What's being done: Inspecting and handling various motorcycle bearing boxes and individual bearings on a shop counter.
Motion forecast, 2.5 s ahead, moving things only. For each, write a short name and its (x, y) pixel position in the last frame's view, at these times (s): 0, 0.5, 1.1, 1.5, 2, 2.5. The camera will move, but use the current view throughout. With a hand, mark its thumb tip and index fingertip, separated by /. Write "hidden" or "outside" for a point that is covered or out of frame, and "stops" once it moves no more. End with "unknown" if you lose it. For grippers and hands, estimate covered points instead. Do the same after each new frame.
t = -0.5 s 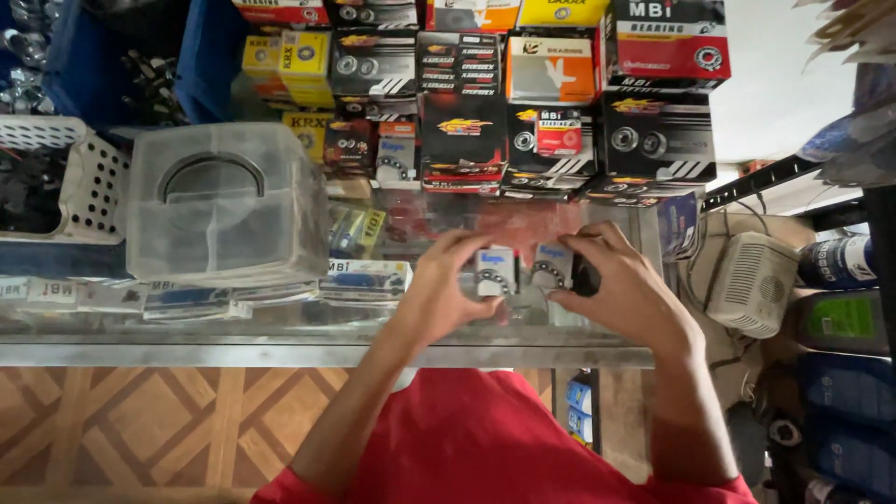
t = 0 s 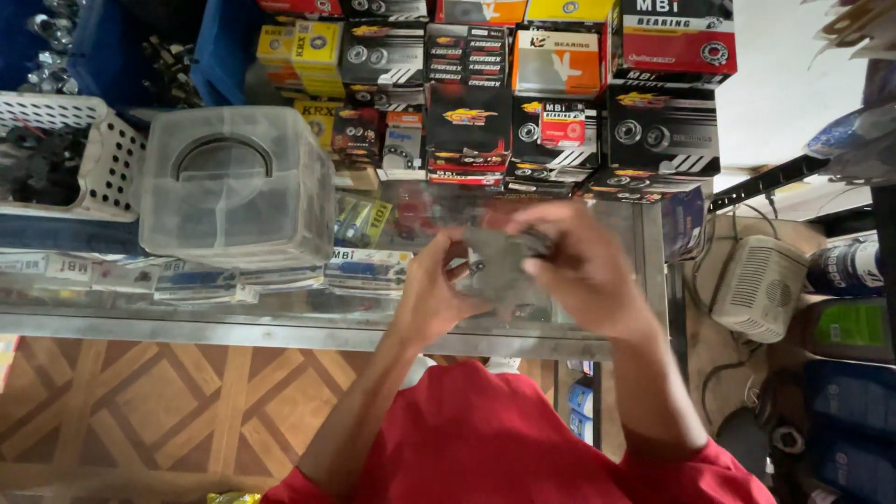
grey wiping cloth: (504, 263) (478, 238) (456, 258) (454, 240) (445, 252) (498, 258)
left hand: (496, 293)/(475, 234) (491, 290)/(463, 215) (473, 275)/(433, 206) (488, 289)/(437, 206) (477, 280)/(426, 207) (481, 297)/(446, 219)
right hand: (528, 268)/(523, 228) (496, 267)/(494, 248) (461, 298)/(462, 274) (470, 282)/(467, 259) (463, 311)/(460, 273) (518, 284)/(515, 268)

